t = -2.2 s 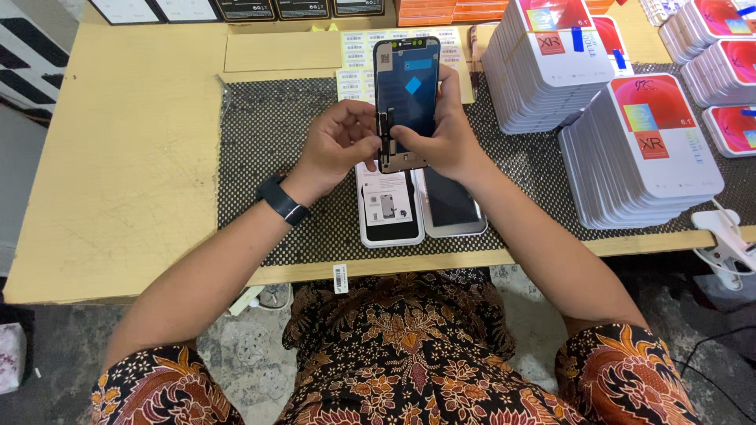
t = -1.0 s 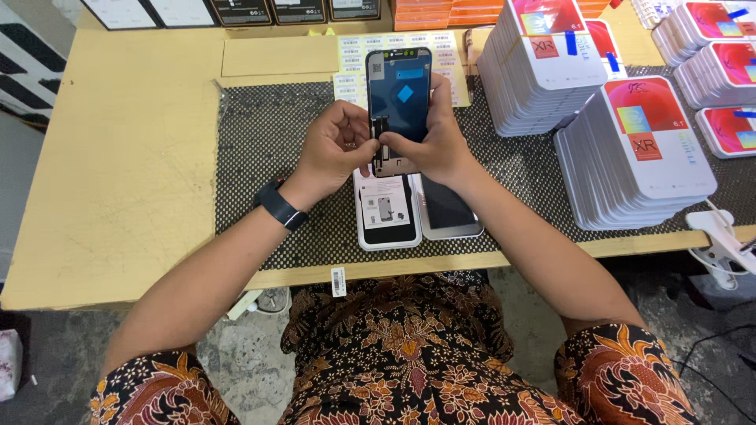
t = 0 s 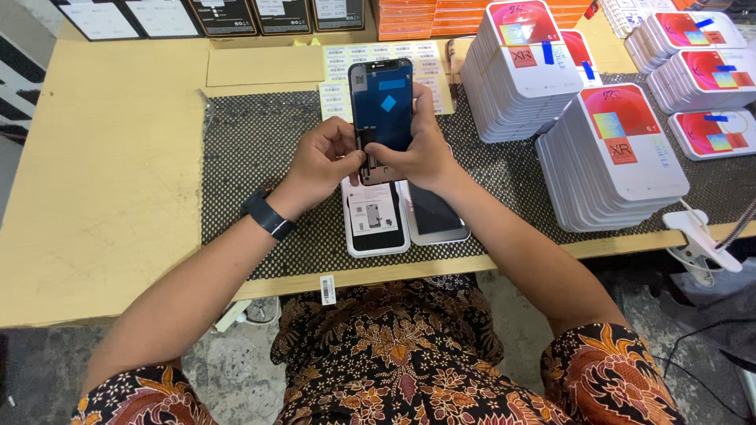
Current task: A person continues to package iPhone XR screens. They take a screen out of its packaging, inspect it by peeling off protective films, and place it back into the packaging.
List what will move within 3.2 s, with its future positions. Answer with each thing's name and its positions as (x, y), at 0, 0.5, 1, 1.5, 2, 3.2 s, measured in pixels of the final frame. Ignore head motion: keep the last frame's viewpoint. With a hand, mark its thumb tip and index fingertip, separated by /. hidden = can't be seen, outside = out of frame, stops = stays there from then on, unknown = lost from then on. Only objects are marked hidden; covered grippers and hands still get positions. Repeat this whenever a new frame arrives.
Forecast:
iPhone XR replacement screen: (383, 120) (386, 119) (366, 97) (368, 92) (369, 94) (369, 125)
left hand: (365, 154)/(354, 149) (371, 162)/(367, 141) (354, 138)/(351, 112) (369, 157)/(355, 96) (366, 158)/(362, 105) (348, 134)/(359, 125)
right hand: (369, 143)/(393, 97) (371, 141)/(395, 89) (371, 165)/(366, 105) (382, 154)/(363, 108) (388, 148)/(369, 116) (396, 142)/(386, 130)

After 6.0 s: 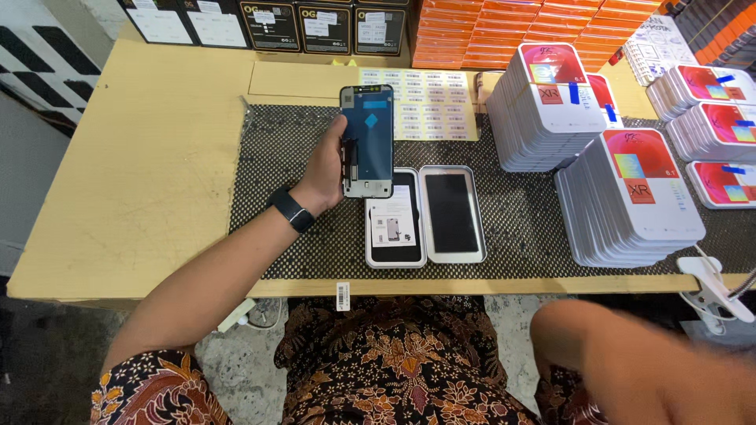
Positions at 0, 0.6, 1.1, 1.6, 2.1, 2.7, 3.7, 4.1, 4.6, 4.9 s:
iPhone XR replacement screen: (367, 142) (378, 163) (388, 168) (440, 115) (418, 98) (423, 105) (395, 83) (395, 78) (421, 98) (414, 117)
left hand: (342, 117)/(368, 115) (371, 119)/(378, 119) (378, 127)/(388, 122) (389, 146)/(407, 135) (383, 144)/(381, 140) (384, 147)/(387, 137) (351, 112)/(350, 87) (346, 116)/(335, 83) (366, 125)/(361, 88) (366, 142)/(360, 109)

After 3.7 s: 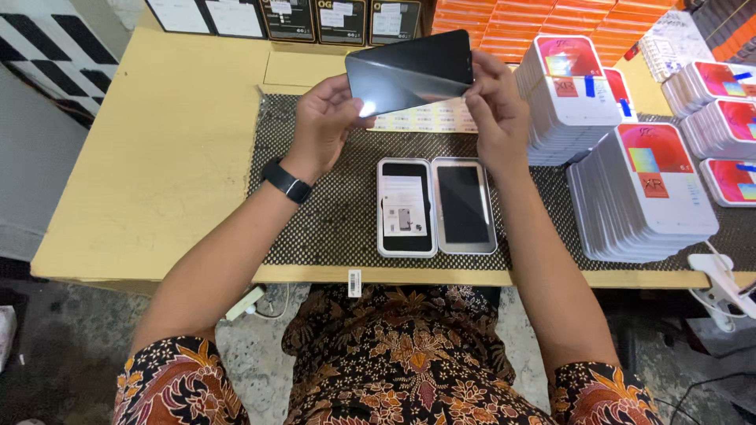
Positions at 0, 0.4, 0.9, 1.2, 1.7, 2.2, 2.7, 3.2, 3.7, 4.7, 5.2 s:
iPhone XR replacement screen: (410, 73) (410, 68) (435, 88) (428, 108) (424, 110) (426, 108) (424, 111) (425, 120) (425, 123) (423, 130) (421, 143)
left hand: (364, 102)/(364, 77) (359, 106)/(350, 72) (380, 114)/(376, 78) (379, 132)/(373, 99) (372, 133)/(368, 100) (378, 135)/(375, 103) (377, 136)/(372, 105) (373, 137)/(372, 108) (369, 137)/(369, 108) (366, 134)/(372, 108) (372, 151)/(390, 123)
right hand: (472, 92)/(467, 96) (486, 93)/(484, 107) (505, 112)/(506, 121) (494, 138)/(492, 142) (490, 143)/(486, 147) (492, 143)/(488, 147) (492, 142)/(489, 146) (493, 137)/(490, 141) (495, 135)/(494, 140) (484, 139)/(484, 131) (480, 144)/(482, 143)

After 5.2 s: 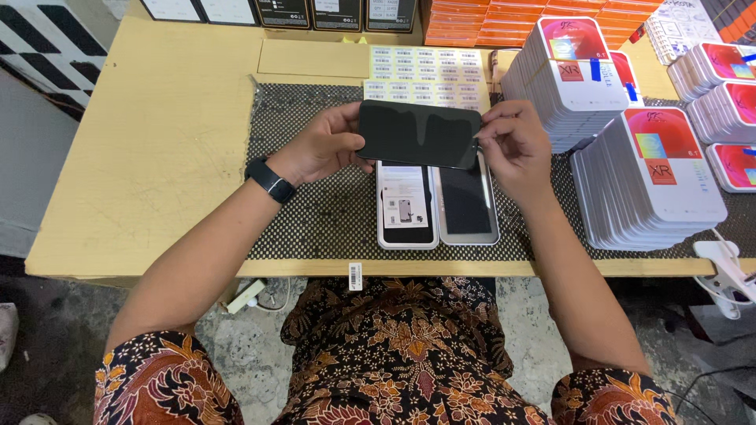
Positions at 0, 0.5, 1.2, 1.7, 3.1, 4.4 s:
iPhone XR replacement screen: (419, 135) (423, 142) (432, 147) (427, 144) (402, 91) (427, 109)
left hand: (369, 143)/(387, 114) (371, 125)/(386, 131) (380, 136)/(389, 145) (376, 130)/(386, 136) (366, 113)/(371, 110) (393, 150)/(392, 139)
right hand: (480, 134)/(482, 133) (485, 132)/(485, 135) (501, 122)/(497, 129) (498, 122)/(495, 130) (468, 142)/(465, 132) (466, 142)/(472, 91)

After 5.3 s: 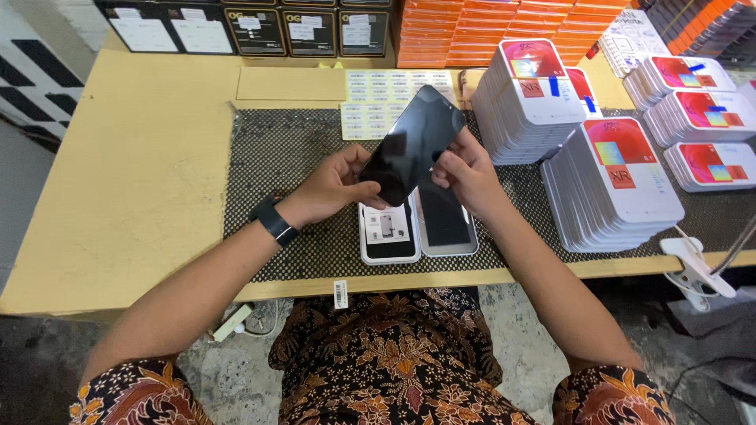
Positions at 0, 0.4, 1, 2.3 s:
iPhone XR replacement screen: (412, 145) (414, 160) (412, 159) (416, 193)
left hand: (381, 186)/(379, 170) (383, 200)/(379, 184) (379, 198)/(375, 182) (367, 174)/(383, 153)
right hand: (439, 154)/(437, 122) (446, 147)/(441, 157) (462, 132)/(442, 156) (436, 167)/(439, 181)

